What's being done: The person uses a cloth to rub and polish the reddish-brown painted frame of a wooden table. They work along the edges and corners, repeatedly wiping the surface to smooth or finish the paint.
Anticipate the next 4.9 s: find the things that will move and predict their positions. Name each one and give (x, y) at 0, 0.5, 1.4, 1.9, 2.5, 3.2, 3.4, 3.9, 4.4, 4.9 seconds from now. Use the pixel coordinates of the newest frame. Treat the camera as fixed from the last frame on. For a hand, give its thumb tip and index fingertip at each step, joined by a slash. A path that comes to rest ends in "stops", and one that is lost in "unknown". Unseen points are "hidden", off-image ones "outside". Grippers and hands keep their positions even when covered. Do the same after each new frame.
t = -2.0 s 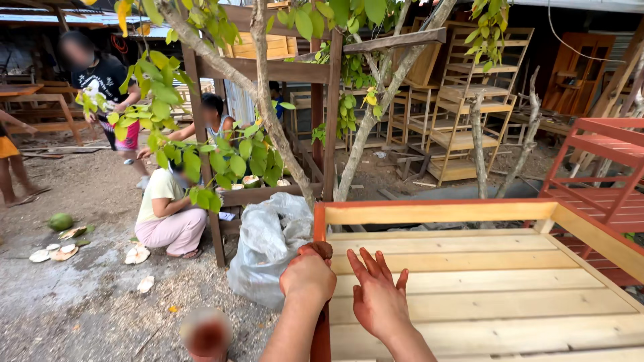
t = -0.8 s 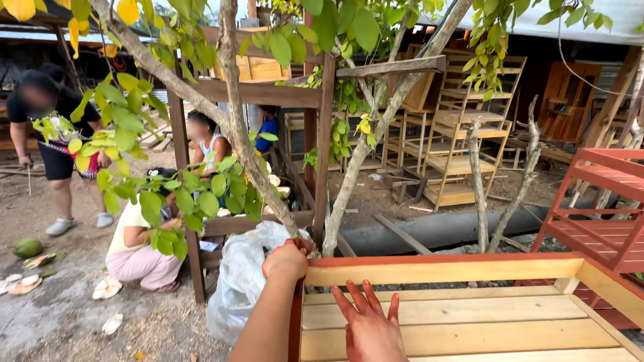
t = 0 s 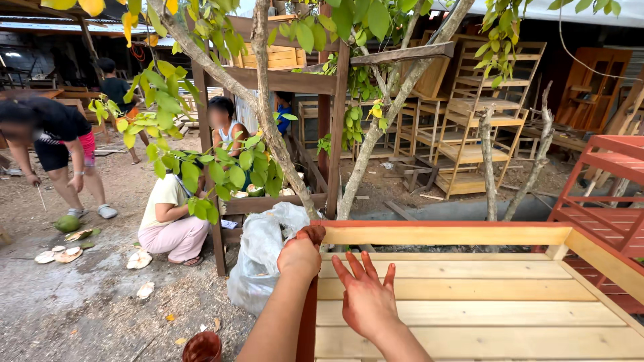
reddish-brown stained cloth: (313, 234) (311, 260) (308, 349) (317, 346) (325, 277) (321, 223) (321, 219) (314, 221) (311, 245) (309, 278)
left hand: (317, 248)/(302, 240) (315, 275)/(298, 264) outside/(289, 352) outside/(297, 348) (331, 288)/(309, 279) (327, 229)/(310, 226) (326, 223)/(310, 222) (319, 227)/(303, 227) (317, 255)/(299, 253) (315, 291)/(293, 287)
right hand: (354, 298)/(338, 258) (341, 316)/(338, 273) outside/(344, 317) (365, 344)/(361, 300) (363, 313)/(354, 274) (362, 277)/(356, 244) (361, 272)/(354, 240) (352, 283)/(345, 250) (344, 299)/(344, 263) (336, 333)/(337, 288)

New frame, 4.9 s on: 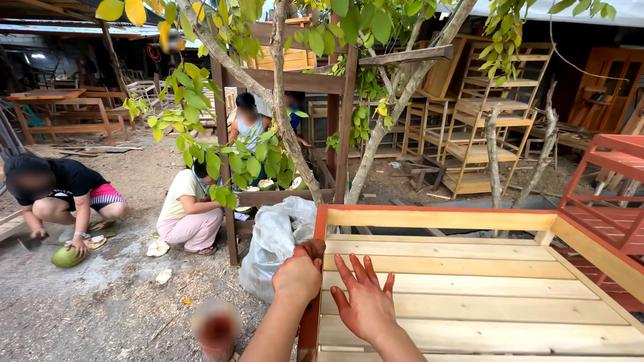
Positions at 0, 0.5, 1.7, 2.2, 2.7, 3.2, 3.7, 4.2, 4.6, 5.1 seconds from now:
reddish-brown stained cloth: (313, 249) (311, 281) outside outside (303, 337) outside (306, 349) outside outside outside
left hand: (318, 260)/(299, 257) (318, 292)/(295, 285) outside outside/(344, 339) outside/(295, 343) outside/(301, 336) outside outside/(301, 338) outside/(294, 355) outside/(296, 358)
right hand: (335, 291)/(337, 256) (332, 310)/(333, 270) (349, 323)/(344, 291) outside/(347, 316) (314, 355)/(288, 320) outside/(330, 353) outside/(295, 345) outside/(345, 343) outside/(338, 337) outside

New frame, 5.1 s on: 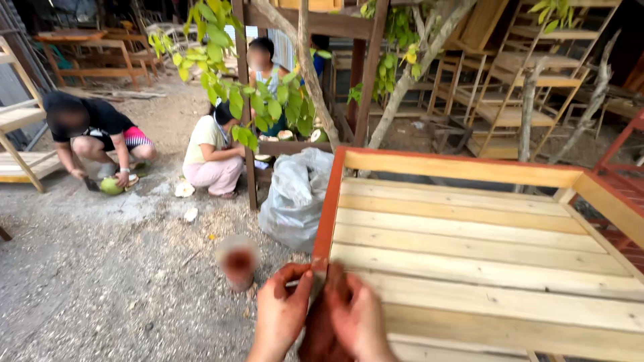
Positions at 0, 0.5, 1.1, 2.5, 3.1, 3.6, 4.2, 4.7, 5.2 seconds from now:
reddish-brown stained cloth: (324, 322) (321, 325) (326, 311) (318, 312) (341, 336) (335, 314) (335, 275) (328, 284) (332, 287)
left hand: (308, 274)/(310, 269) (309, 269)/(306, 268) (305, 269)/(306, 272) (307, 269)/(299, 272) (330, 320)/(335, 311) (334, 304)/(325, 288) (308, 259)/(296, 249) (314, 268)/(303, 256) (317, 266)/(305, 256)
right hand: (332, 284)/(334, 279) (325, 297)/(329, 283) (328, 279)/(328, 268) (331, 295)/(326, 286) (345, 343)/(334, 316) (349, 325)/(346, 295) (351, 252)/(354, 247) (327, 282)/(328, 261) (332, 281)/(337, 260)

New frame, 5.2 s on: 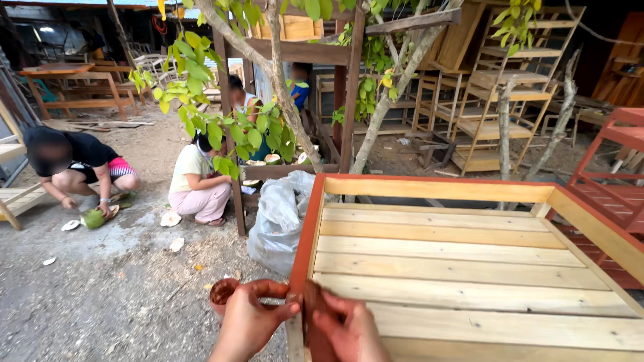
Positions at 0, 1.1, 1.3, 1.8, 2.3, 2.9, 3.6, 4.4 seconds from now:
reddish-brown stained cloth: (318, 322) (319, 311) (315, 317) (317, 315) (327, 314) (322, 310) (324, 250) (326, 229)
left hand: (299, 303)/(287, 291) (297, 307)/(282, 292) (295, 306)/(282, 289) (294, 305)/(278, 290) (299, 304)/(283, 289) (300, 309)/(296, 292) (291, 234)/(292, 232) (292, 220)/(292, 220)
right hand: (317, 315)/(322, 292) (313, 320)/(313, 289) (313, 329)/(313, 305) (312, 326)/(312, 307) (322, 300)/(325, 284) (320, 282)/(323, 270) (320, 229)/(323, 222) (324, 209)/(328, 203)

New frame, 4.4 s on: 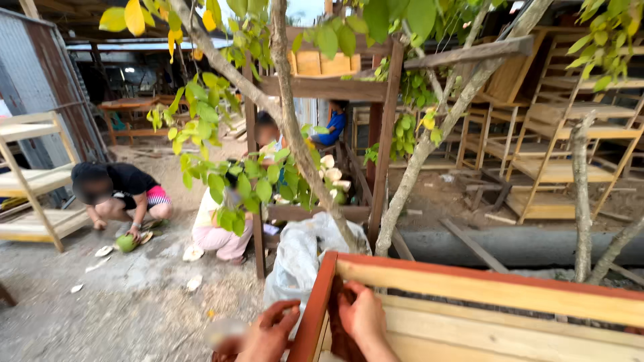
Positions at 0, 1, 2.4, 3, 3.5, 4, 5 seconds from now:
reddish-brown stained cloth: (341, 322) outside (346, 298) (350, 313) (346, 310) (347, 312) outside
left hand: (297, 308)/(299, 303) (304, 320)/(308, 310) (305, 315)/(304, 318) (306, 312)/(304, 310) (310, 319)/(304, 316) (290, 300)/(295, 302) outside/(282, 360)
right hand: (341, 292)/(347, 283) outside/(334, 346) (347, 267)/(357, 260) (348, 283)/(351, 275) (349, 270)/(353, 261) (349, 274)/(354, 266) outside

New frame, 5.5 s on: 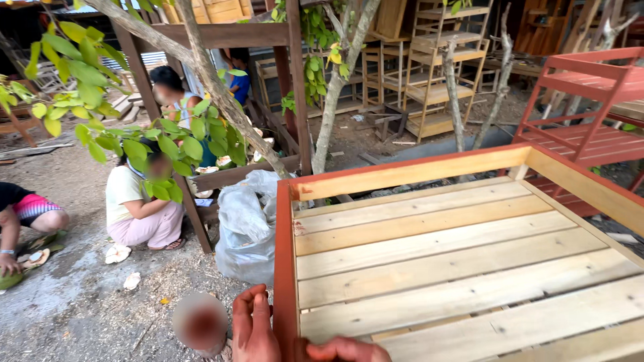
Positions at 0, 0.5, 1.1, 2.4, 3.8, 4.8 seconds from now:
reddish-brown stained cloth: (307, 352) (313, 315) (320, 341) (295, 213) outside outside
left hand: (257, 298)/(261, 289) (242, 294)/(242, 289) (223, 305)/(229, 295) (265, 310)/(264, 306) (236, 302)/(239, 296) (248, 333)/(256, 325)
right hand: (321, 347)/(311, 335) (299, 274)/(299, 263) (323, 333)/(329, 301) (296, 203)/(302, 192) outside/(294, 346) outside/(332, 338)

